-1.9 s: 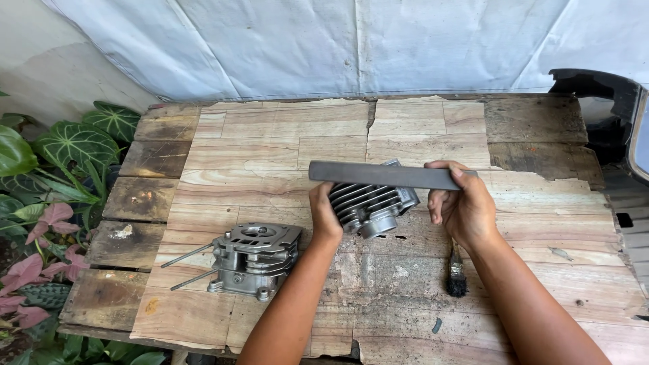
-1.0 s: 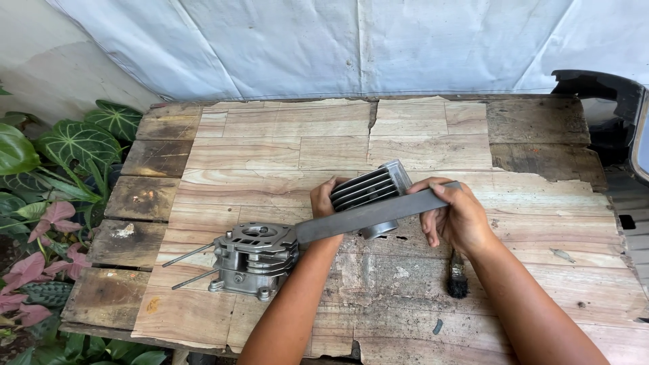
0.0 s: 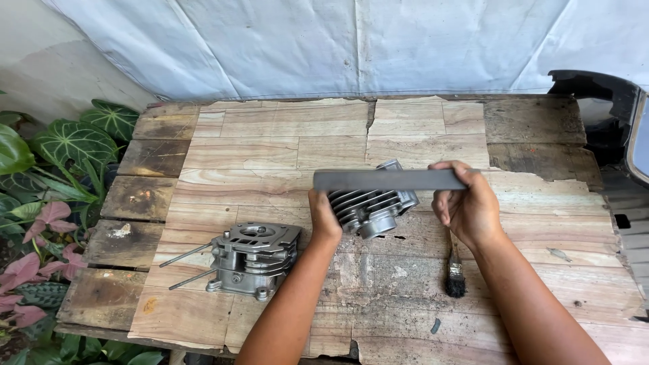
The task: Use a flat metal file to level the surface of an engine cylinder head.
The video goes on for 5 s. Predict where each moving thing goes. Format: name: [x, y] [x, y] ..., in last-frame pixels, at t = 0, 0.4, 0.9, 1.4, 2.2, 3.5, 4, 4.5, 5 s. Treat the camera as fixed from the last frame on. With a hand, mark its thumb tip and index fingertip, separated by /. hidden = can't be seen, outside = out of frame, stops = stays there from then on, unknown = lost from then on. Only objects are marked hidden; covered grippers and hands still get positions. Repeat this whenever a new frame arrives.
long flat dark gray file-like brush: [396, 179] [400, 177] [402, 196] [405, 185] [407, 185] [409, 181] [404, 191] [397, 188] [410, 174]
left hand: [327, 191]/[331, 191] [335, 176]/[342, 187] [331, 181]/[348, 184] [335, 180]/[349, 183] [333, 178]/[347, 185] [333, 183]/[346, 187] [333, 179]/[348, 180] stops
right hand: [463, 166]/[437, 161] [455, 167]/[441, 165] [452, 170]/[438, 172] [457, 167]/[445, 168] [460, 166]/[446, 168] [463, 165]/[449, 167] [460, 167]/[444, 171] [451, 169]/[437, 172] [466, 162]/[453, 163]

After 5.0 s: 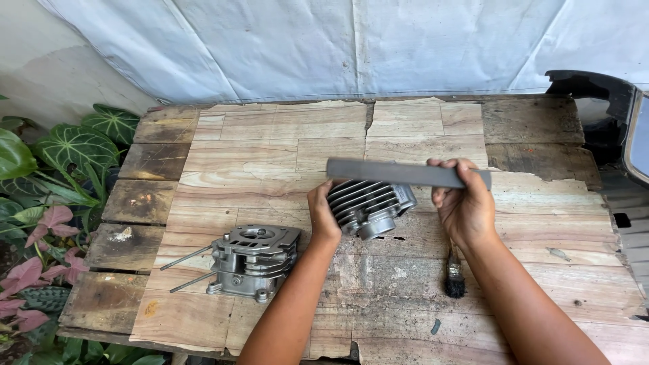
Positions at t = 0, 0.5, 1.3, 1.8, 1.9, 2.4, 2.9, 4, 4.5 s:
long flat dark gray file-like brush: [409, 174] [396, 200] [440, 106] [387, 215] [389, 222] [375, 260] [379, 256] [375, 251] [384, 253]
finned metal engine cylinder block: [369, 201] [369, 198] [367, 215] [359, 221] [361, 225] [360, 256] [366, 253] [368, 257] [371, 256]
left hand: [333, 176]/[346, 182] [334, 181]/[349, 185] [324, 194]/[343, 203] [343, 203]/[349, 195] [344, 203]/[352, 195] [334, 236]/[358, 236] [342, 236]/[363, 220] [346, 237]/[366, 224] [348, 236]/[363, 243]
right hand: [464, 162]/[451, 163] [447, 173]/[432, 178] [479, 168]/[485, 148] [400, 260]/[407, 226] [397, 269]/[399, 235] [383, 310]/[386, 272] [390, 313]/[392, 270] [378, 306]/[382, 265] [391, 312]/[397, 271]

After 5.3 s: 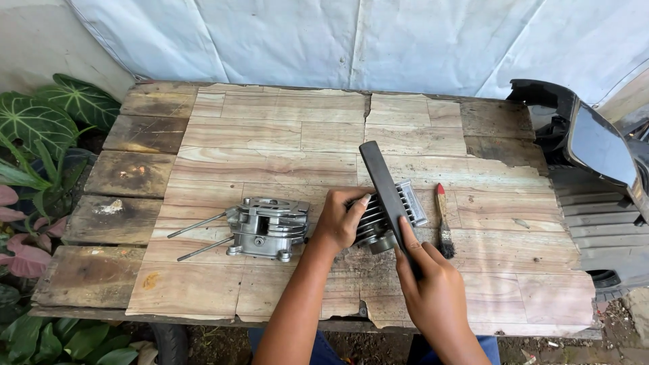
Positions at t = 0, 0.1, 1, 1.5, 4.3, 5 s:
long flat dark gray file-like brush: [390, 203] [391, 212] [396, 214] [396, 216] [409, 246] [393, 212]
left hand: [367, 202]/[381, 194] [366, 202]/[380, 196] [364, 203]/[379, 193] [364, 202]/[380, 194] [365, 202]/[374, 213] [362, 201]/[373, 209]
right hand: [399, 257]/[401, 220] [400, 268]/[404, 230] [406, 265]/[410, 230] [403, 264]/[407, 229] [418, 294]/[419, 254] [408, 262]/[409, 225]

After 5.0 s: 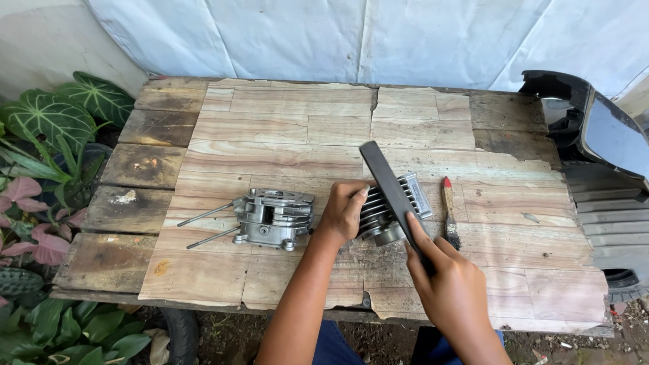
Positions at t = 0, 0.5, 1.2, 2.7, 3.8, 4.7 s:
long flat dark gray file-like brush: [399, 203] [417, 205] [423, 227] [407, 213] [419, 196] [412, 222]
left hand: [367, 191]/[378, 200] [374, 195]/[390, 184] [372, 195]/[390, 185] [338, 171]/[372, 184] [373, 179]/[383, 201] [372, 183]/[384, 201]
right hand: [413, 253]/[415, 216] [430, 258]/[433, 220] [432, 278]/[436, 241] [436, 226]/[435, 200] [438, 221]/[435, 202] [437, 233]/[436, 216]

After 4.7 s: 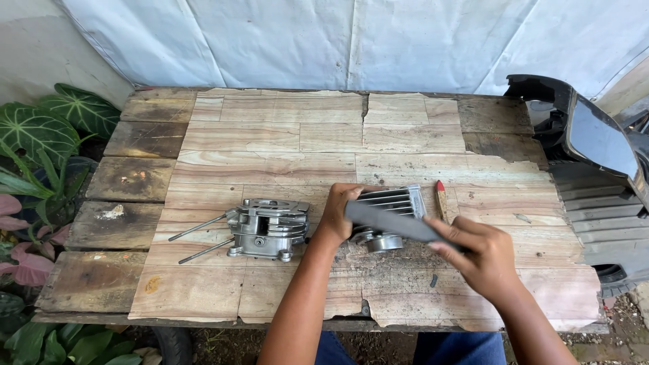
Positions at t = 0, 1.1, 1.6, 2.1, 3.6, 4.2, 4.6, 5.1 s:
long flat dark gray file-like brush: [408, 227] [424, 212] [424, 213] [427, 219] [417, 199] [423, 219] [421, 203] [413, 203]
left hand: [367, 190]/[380, 207] [359, 190]/[381, 203] [359, 188]/[379, 205] [361, 190]/[380, 203] [372, 183]/[376, 198] stops
right hand: [433, 237]/[431, 221] [434, 258]/[441, 226] [434, 258]/[440, 225] [436, 266]/[442, 231] [426, 248]/[430, 215] [433, 273]/[437, 236] [429, 255]/[435, 220] [424, 253]/[428, 219]

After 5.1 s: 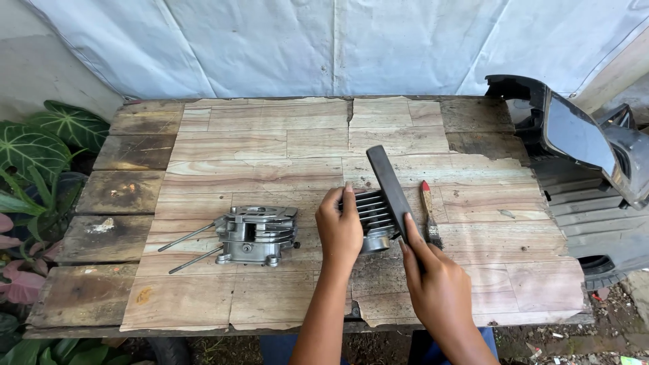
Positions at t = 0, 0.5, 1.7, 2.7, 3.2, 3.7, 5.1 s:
long flat dark gray file-like brush: [398, 203] [393, 220] [396, 190] [394, 195] [401, 175] [399, 168] [401, 174]
finned metal engine cylinder block: [375, 218] [375, 222] [377, 207] [368, 192] stops
left hand: [352, 188]/[362, 197] [328, 194]/[358, 205] [353, 179]/[365, 182] [346, 171]/[360, 174] [340, 176]/[353, 163] [323, 167]/[347, 162] [335, 170]/[356, 167]
right hand: [409, 251]/[412, 218] [416, 254]/[416, 227] [414, 196]/[411, 175] [411, 198]/[408, 181] [419, 189]/[413, 171] [419, 185]/[415, 162] [420, 189]/[418, 174]

